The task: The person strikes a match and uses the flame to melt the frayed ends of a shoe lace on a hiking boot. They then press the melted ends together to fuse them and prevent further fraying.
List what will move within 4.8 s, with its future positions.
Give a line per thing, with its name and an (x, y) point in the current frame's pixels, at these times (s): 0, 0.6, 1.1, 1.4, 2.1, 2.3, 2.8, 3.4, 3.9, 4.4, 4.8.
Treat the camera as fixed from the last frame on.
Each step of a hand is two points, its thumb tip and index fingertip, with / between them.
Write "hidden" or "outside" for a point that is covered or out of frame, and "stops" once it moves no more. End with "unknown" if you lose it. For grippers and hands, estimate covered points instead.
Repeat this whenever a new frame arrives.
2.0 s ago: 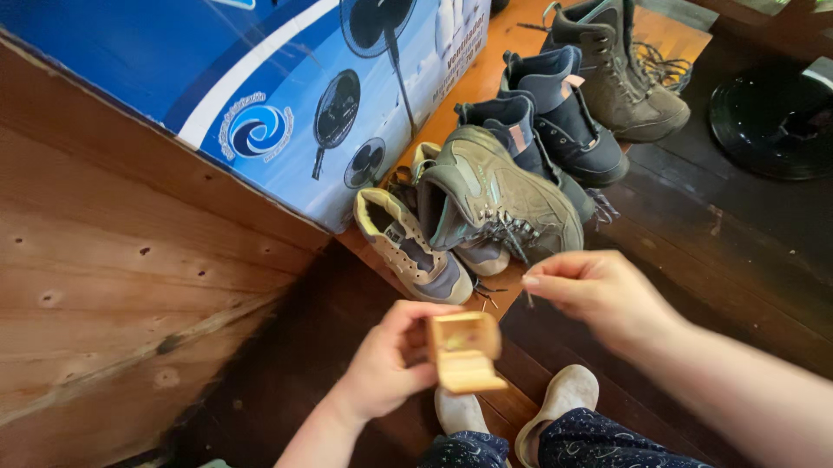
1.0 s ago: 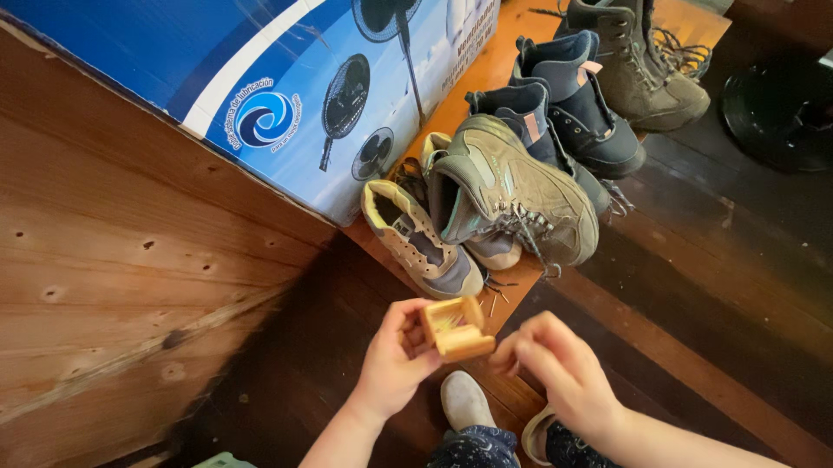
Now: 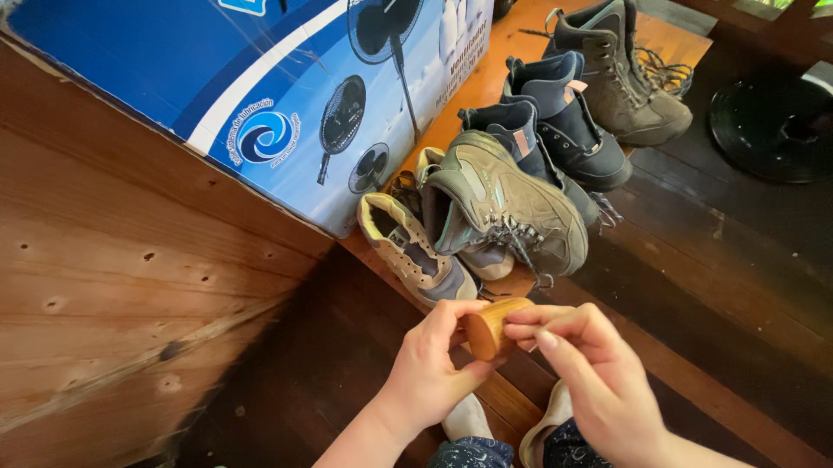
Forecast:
small wooden matchbox: (496, 328) (480, 289) (477, 287) (473, 288) (436, 315) (434, 316) (441, 320) (465, 331) (480, 347) (460, 329) (494, 327)
wooden matchstick: hidden (536, 279) (537, 269) (546, 257) (489, 312) (489, 311) (488, 309) (486, 304) (533, 286) (574, 270) (574, 269)
left hand: (502, 361)/(483, 304) (454, 306)/(453, 258) (463, 299)/(471, 269) (451, 301)/(469, 271) (412, 317)/(433, 285) (412, 319)/(429, 289) (411, 315)/(434, 293) (476, 372)/(478, 309) (491, 385)/(494, 319) (469, 357)/(451, 308) (500, 364)/(495, 314)
right hand: (552, 339)/(541, 337) (565, 272)/(560, 257) (556, 256)/(548, 241) (547, 267)/(555, 233) (506, 333)/(499, 324) (502, 324)/(485, 307) (503, 324)/(497, 314) (513, 323)/(495, 305) (529, 347)/(490, 327) (600, 277)/(610, 252) (593, 278)/(607, 263)

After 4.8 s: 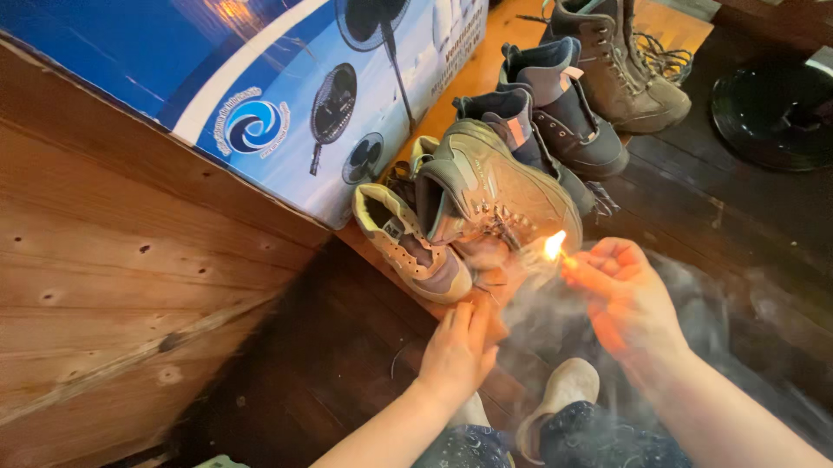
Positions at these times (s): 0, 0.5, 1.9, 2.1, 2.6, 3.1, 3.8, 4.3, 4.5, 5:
wooden matchstick: (564, 256) (584, 236) (552, 208) (539, 218) (539, 221) (520, 239) (486, 250) (488, 250) (488, 252) (479, 257)
gray-green hiking boot lace: (509, 235) (509, 235) (520, 235) (515, 235) (517, 243) (500, 245) (479, 254) (481, 257) stops
left hand: (494, 355)/(487, 305) (490, 340)/(482, 294) (514, 234)/(522, 238) (503, 232)/(514, 240) (488, 244)/(514, 243) (500, 258)/(509, 260) (475, 269)/(490, 277) (473, 267)/(494, 274) (474, 268)/(479, 275) (466, 271)/(480, 282)
right hand: (583, 265)/(597, 249) (602, 248)/(620, 241) (557, 221)/(566, 221) (549, 231)/(561, 229) (546, 232)/(562, 235) (533, 253)/(546, 254) (499, 258)/(511, 257) (501, 256)/(514, 255) (501, 258)/(514, 258) (493, 264)/(506, 264)

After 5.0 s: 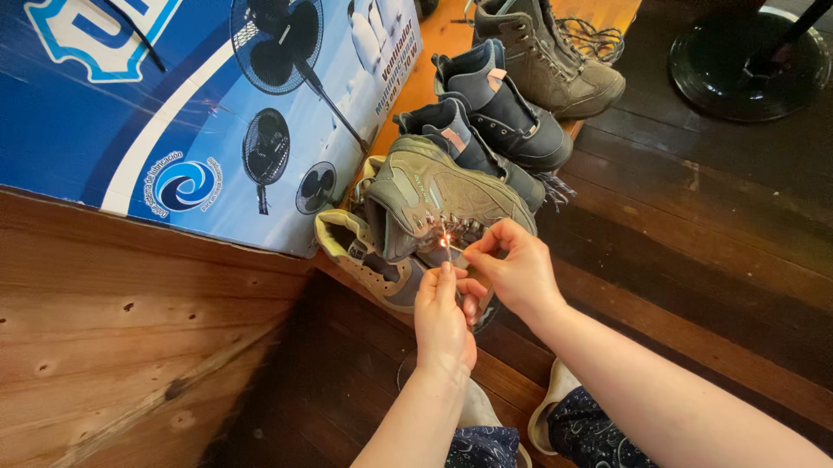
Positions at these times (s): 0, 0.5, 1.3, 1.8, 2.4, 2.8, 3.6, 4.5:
wooden matchstick: (456, 248) (453, 248) (523, 227) (520, 237) (535, 225) (534, 226) (519, 232) (472, 248)
gray-green hiking boot lace: (449, 254) (448, 254) (464, 266) (461, 245) (459, 264) (458, 248) (460, 253) (467, 255)
left hand: (443, 265)/(460, 273) (444, 265)/(462, 275) (443, 261)/(462, 259) (455, 238)/(463, 241) (431, 253)/(460, 242) (452, 243)/(462, 243) (455, 257)/(462, 260) (463, 263)/(485, 270)
right hand: (470, 253)/(484, 252) (472, 254)/(485, 251) (539, 234)/(556, 224) (539, 244)/(554, 234) (555, 235)/(568, 224) (554, 237)/(568, 225) (538, 239)/(554, 225) (485, 250)/(503, 241)

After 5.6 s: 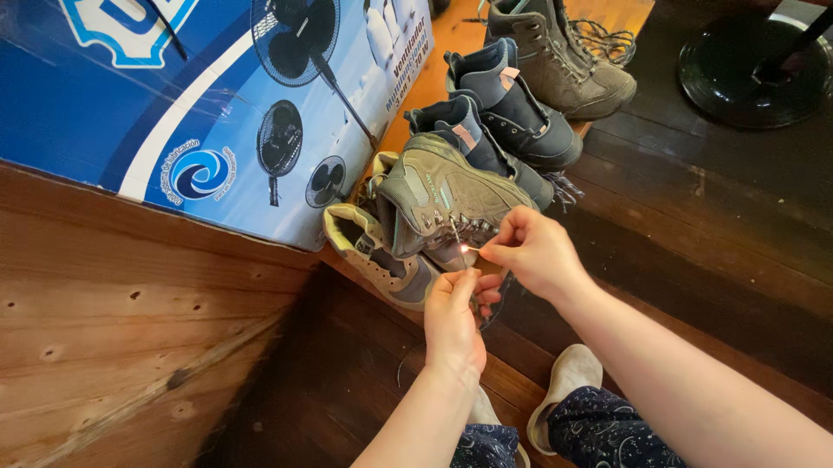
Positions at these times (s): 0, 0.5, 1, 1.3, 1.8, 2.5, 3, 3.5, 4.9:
wooden matchstick: (472, 250) (475, 248) (474, 255) (469, 252) (468, 256) (468, 283) (467, 293) (470, 283) (451, 328)
gray-green hiking boot lace: (463, 257) (464, 256) (463, 272) (468, 285) (466, 286) (458, 290) (456, 291) (458, 292) (445, 298)
left hand: (468, 269)/(473, 275) (473, 268)/(472, 277) (478, 309)/(490, 318) (484, 333)/(500, 345) (471, 339)/(503, 349) (461, 341)/(482, 354) (461, 353)/(469, 359) (459, 354)/(476, 366) (431, 385)/(448, 395)
right hand: (487, 249)/(503, 243) (488, 248)/(505, 240) (490, 258)/(506, 248) (483, 252)/(499, 243) (479, 257)/(495, 247) (480, 281)/(498, 272) (478, 290)/(497, 278) (482, 282)/(496, 275) (462, 324)/(481, 315)

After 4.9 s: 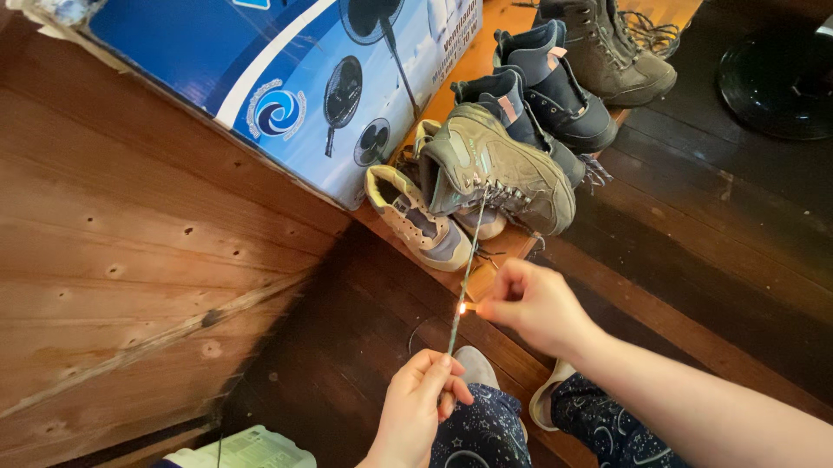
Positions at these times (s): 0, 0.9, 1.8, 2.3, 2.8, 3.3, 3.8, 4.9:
wooden matchstick: (470, 307) (470, 305) (456, 335) (460, 337) (449, 356) (451, 340) (430, 382) (429, 383)
gray-green hiking boot lace: (466, 279) (462, 292) (468, 301) (466, 309) (465, 313) (462, 312) (457, 319) (461, 313)
left hand: (444, 358)/(459, 370) (435, 383)/(432, 397) (418, 397)/(427, 410) (415, 412)/(406, 420) (406, 428)/(400, 435) (391, 425)/(405, 447) (381, 418)/(406, 449) (392, 446)/(384, 452)
right hand: (481, 304)/(500, 298) (481, 315)/(501, 314) (468, 336)/(494, 335) (472, 344)/(495, 343) (465, 356)/(484, 354) (462, 348)/(482, 347) (445, 379)/(466, 374) (445, 381)/(463, 374)

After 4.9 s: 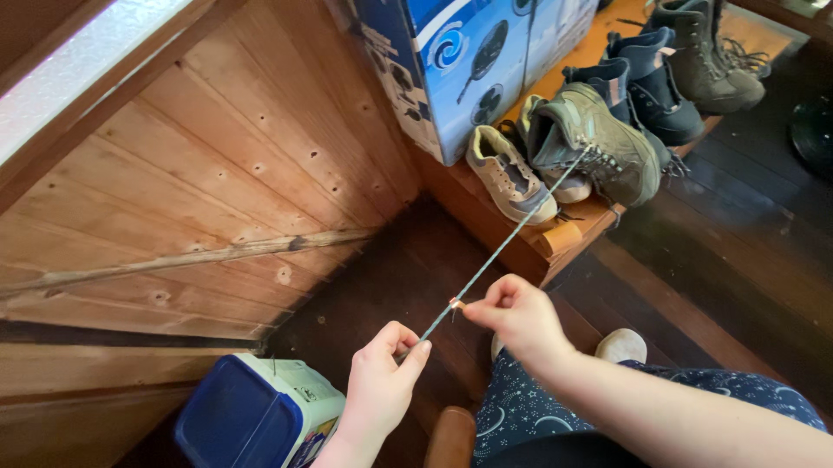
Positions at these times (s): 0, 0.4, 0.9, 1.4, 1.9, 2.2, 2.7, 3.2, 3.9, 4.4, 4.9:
wooden matchstick: (459, 306) (468, 295) (438, 317) (441, 314) (441, 315) (430, 324) (421, 327) hidden hidden hidden hidden
gray-green hiking boot lace: (502, 247) (503, 244) (499, 240) (502, 244) (505, 246) (501, 244) (501, 244) (509, 240) (571, 220) (571, 241) (484, 229)
left hand: (426, 344)/(417, 351) (418, 342)/(412, 348) (401, 333)/(408, 358) (407, 350)/(405, 367) (397, 349)/(399, 368) (389, 340)/(397, 370) (388, 338)/(397, 373) (439, 323)/(435, 333) (535, 266)/(524, 278) (495, 279)/(491, 300) (307, 269)/(303, 292)
right hand: (473, 306)/(490, 302) (473, 298)/(491, 299) (455, 314)/(474, 312) (450, 320)/(469, 317) (445, 321)/(464, 320) (440, 328)/(456, 325) (433, 334)/(452, 331) (665, 242)/(664, 231) (642, 218)/(638, 192) (554, 279)/(559, 261) (574, 221)/(578, 206)

